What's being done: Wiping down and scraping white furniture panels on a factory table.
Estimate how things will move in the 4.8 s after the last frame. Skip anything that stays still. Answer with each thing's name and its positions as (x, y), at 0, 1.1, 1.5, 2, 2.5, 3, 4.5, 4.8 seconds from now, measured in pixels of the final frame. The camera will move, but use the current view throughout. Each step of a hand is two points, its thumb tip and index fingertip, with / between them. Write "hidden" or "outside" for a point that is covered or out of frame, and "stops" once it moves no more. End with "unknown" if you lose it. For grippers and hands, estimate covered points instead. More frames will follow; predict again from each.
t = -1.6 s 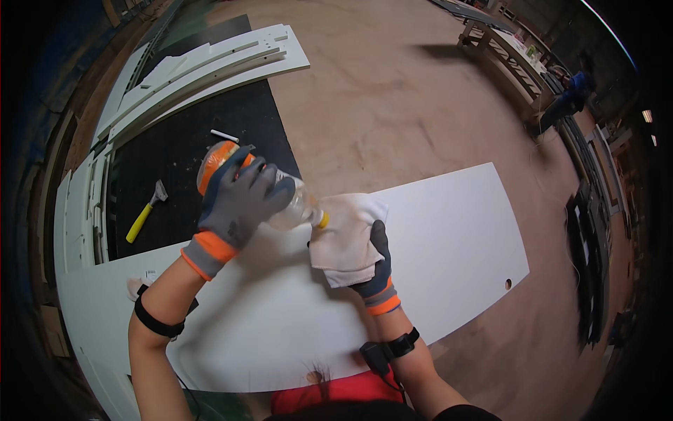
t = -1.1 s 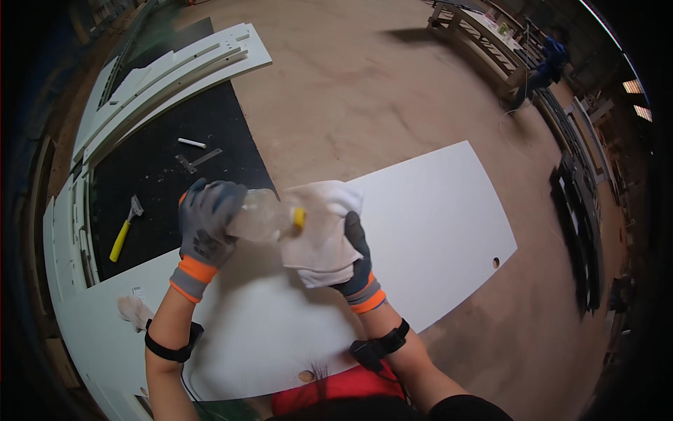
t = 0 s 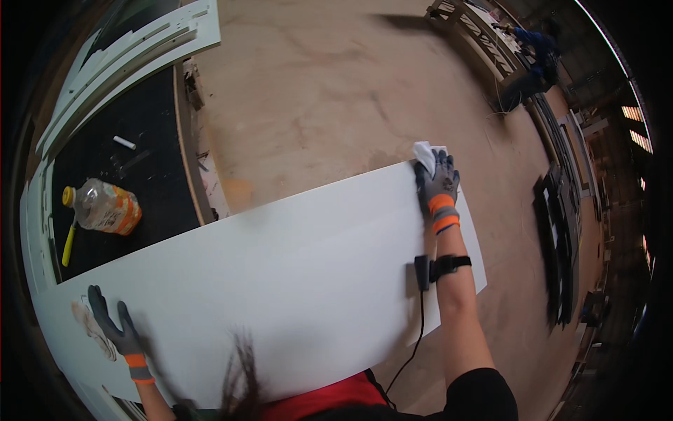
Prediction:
white cloth: (428, 158) (464, 259) (422, 165) (449, 292) (458, 285) (434, 196) (330, 337) (217, 400)
left hand: (116, 307)/(91, 291) (330, 294)/(323, 265) (335, 283)/(326, 252) (329, 281)/(321, 249) (325, 278)/(318, 247) unknown
right hand: (419, 166)/(436, 150) (456, 276)/(472, 250) (413, 170)/(428, 152) (440, 307)/(461, 285) (448, 301)/(466, 281) (423, 195)/(438, 177) (346, 336)/(356, 311) (220, 410)/(196, 395)

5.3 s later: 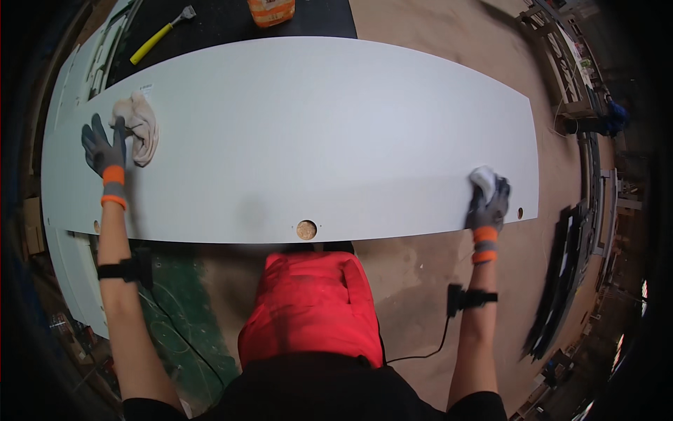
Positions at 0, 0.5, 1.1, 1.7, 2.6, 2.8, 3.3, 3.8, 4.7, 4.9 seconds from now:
white cloth: (484, 183) (445, 213) (181, 241) (246, 223) (192, 220) (124, 233) (267, 188) (240, 194) (370, 138) (377, 69)
stained beige rag: (138, 127) (146, 162) (122, 170) (188, 202) (59, 205) (58, 194) (153, 203) (55, 252) (158, 46) (109, 63)
left hand: (121, 121)/(97, 114) (147, 131)/(136, 120) (169, 163)/(159, 138) (205, 249)/(206, 225) (86, 193)/(78, 187) (85, 186)/(80, 174) (163, 243)/(166, 221) (60, 240)/(62, 238) (185, 80)/(192, 61) (136, 98)/(140, 79)
right hand: (475, 187)/(492, 176) (436, 223)/(454, 200) (175, 256)/(168, 221) (238, 234)/(250, 202) (184, 234)/(189, 204) (124, 249)/(117, 219) (249, 194)/(277, 175) (232, 206)/(255, 179) (362, 141)/(390, 128) (367, 68)/(398, 70)

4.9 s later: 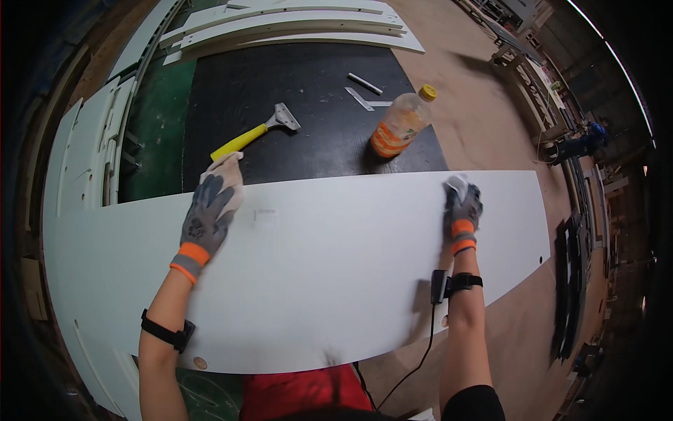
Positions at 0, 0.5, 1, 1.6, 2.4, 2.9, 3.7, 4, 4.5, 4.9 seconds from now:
white cloth: (456, 187) (314, 192) (309, 191) (133, 210) (203, 191) (212, 177) (116, 205) (61, 235) (65, 255) (72, 300)
stained beige rag: (225, 179) (237, 158) (261, 145) (88, 218) (91, 327) (152, 319) (73, 312) (73, 319) (93, 344) (81, 339)
long white panel with hinge holes: (300, 274) (300, 274) (300, 274) (300, 274) (300, 274) (300, 274) (136, 302) (130, 302) (146, 305) (136, 308)
left hand: (227, 214)/(230, 190) (243, 192)/(245, 170) (269, 173)/(274, 150) (87, 215)/(85, 203) (84, 321)/(79, 319) (179, 366)/(164, 346) (74, 313)/(69, 308) (72, 310)/(70, 303) (85, 325)/(88, 316) (73, 322)/(76, 310)
right hand: (453, 189)/(468, 185) (309, 205)/(322, 172) (305, 206)/(320, 172) (129, 223)/(132, 192) (203, 205)/(210, 172) (208, 191)/(217, 161) (115, 216)/(118, 189) (63, 243)/(57, 224) (67, 265)/(64, 248) (77, 308)/(67, 288)

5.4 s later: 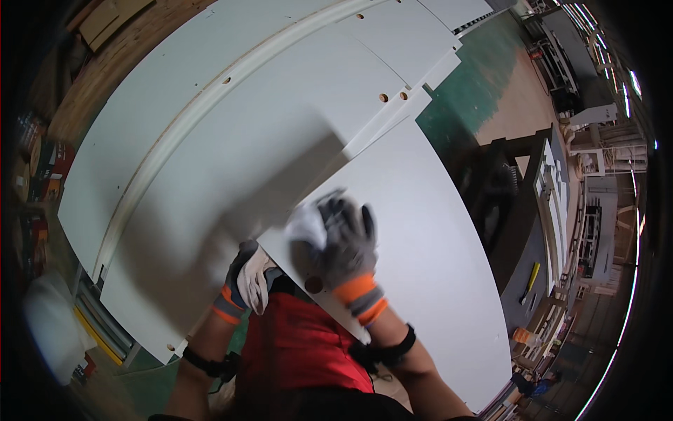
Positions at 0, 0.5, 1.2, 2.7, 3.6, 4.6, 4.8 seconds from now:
white cloth: (311, 222) (408, 126) (296, 301) (348, 323) (358, 338) (391, 340) (372, 321)
stained beige rag: (254, 279) (285, 304) (200, 186) (319, 309) (378, 274) (407, 265) (436, 261)
left hand: (264, 242)/(274, 225) (296, 296)/(304, 278) (197, 204)/(182, 179) (305, 315)/(312, 285) (373, 272)/(408, 257) (395, 275)/(427, 255) (423, 266)/(450, 254)
right hand: (306, 246)/(325, 206) (401, 136)/(421, 121) (285, 325)/(286, 285) (334, 329)/(353, 311) (339, 350)/(371, 334) (387, 331)/(404, 326) (356, 320)/(387, 303)

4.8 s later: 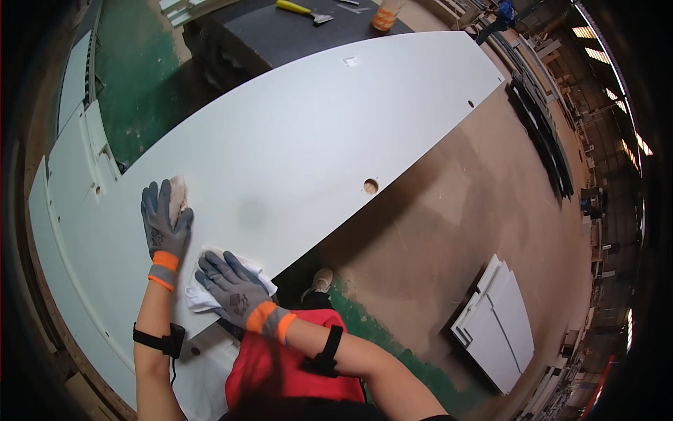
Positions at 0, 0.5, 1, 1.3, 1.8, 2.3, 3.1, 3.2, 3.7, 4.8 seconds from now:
white cloth: (223, 284) (446, 110) (371, 184) (387, 173) (410, 136) (389, 174) (372, 191) (394, 161) (386, 175) (371, 178)
stained beige rag: (176, 198) (171, 197) (315, 90) (322, 85) (312, 91) (320, 86) (325, 84) (325, 82) (321, 83) (319, 84)
left hand: (183, 212)/(165, 183) (181, 206)/(161, 187) (326, 97)/(316, 74) (333, 92)/(323, 68) (323, 99)/(313, 76) (330, 94)/(322, 69) (333, 90)/(326, 67) (333, 92)/(326, 69) (332, 91)/(321, 68) (323, 95)/(320, 70)
right hand: (215, 304)/(199, 270) (442, 113)/(454, 104) (369, 197)/(363, 169) (382, 186)/(382, 158) (410, 148)/(414, 124) (391, 191)/(390, 156) (379, 214)/(372, 176) (395, 178)/(399, 143) (391, 194)/(391, 162) (365, 196)/(360, 161)

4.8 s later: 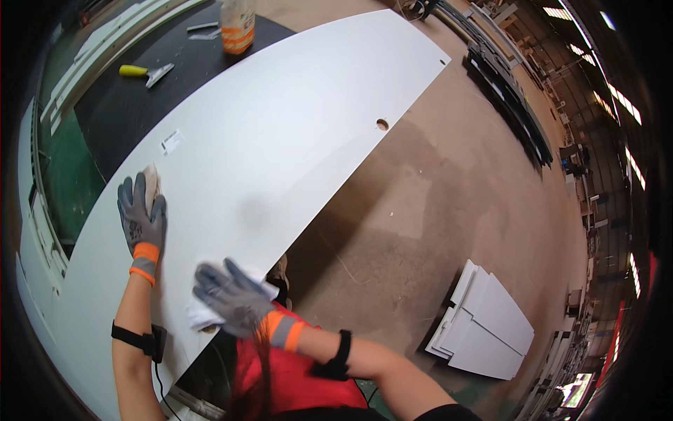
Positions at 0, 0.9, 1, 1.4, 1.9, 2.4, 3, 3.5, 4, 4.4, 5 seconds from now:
white cloth: (219, 300) (394, 90) (382, 89) (293, 186) (437, 147) (417, 139) (422, 132) (478, 62) (387, 85) (371, 79) hidden
stained beige rag: (149, 186) (120, 108) (123, 100) (152, 88) stops
long white panel with hinge holes: (237, 195) (237, 195) (237, 195) (237, 195) (237, 195) (237, 195) (229, 186) (274, 95) (191, 70) (241, 75) (238, 153)
left hand: (156, 199)/(139, 173) (122, 112)/(111, 97) (125, 97)/(113, 85) (145, 75)/(137, 56) (332, 242)/(315, 197) (292, 220)/(284, 186) (309, 239)/(309, 203) (255, 122)/(285, 31) (129, 10)/(101, 33) (108, 49)/(98, 61) (183, 67)/(164, 98)
right hand: (214, 324)/(199, 287) (392, 93)/(396, 87) (377, 90)/(380, 84) (297, 204)/(278, 171) (470, 134)/(459, 137) (436, 130)/(417, 124) (439, 120)/(423, 112) (496, 35)/(472, 33) (400, 77)/(387, 69) (384, 69)/(369, 66) (397, 58)/(386, 62)

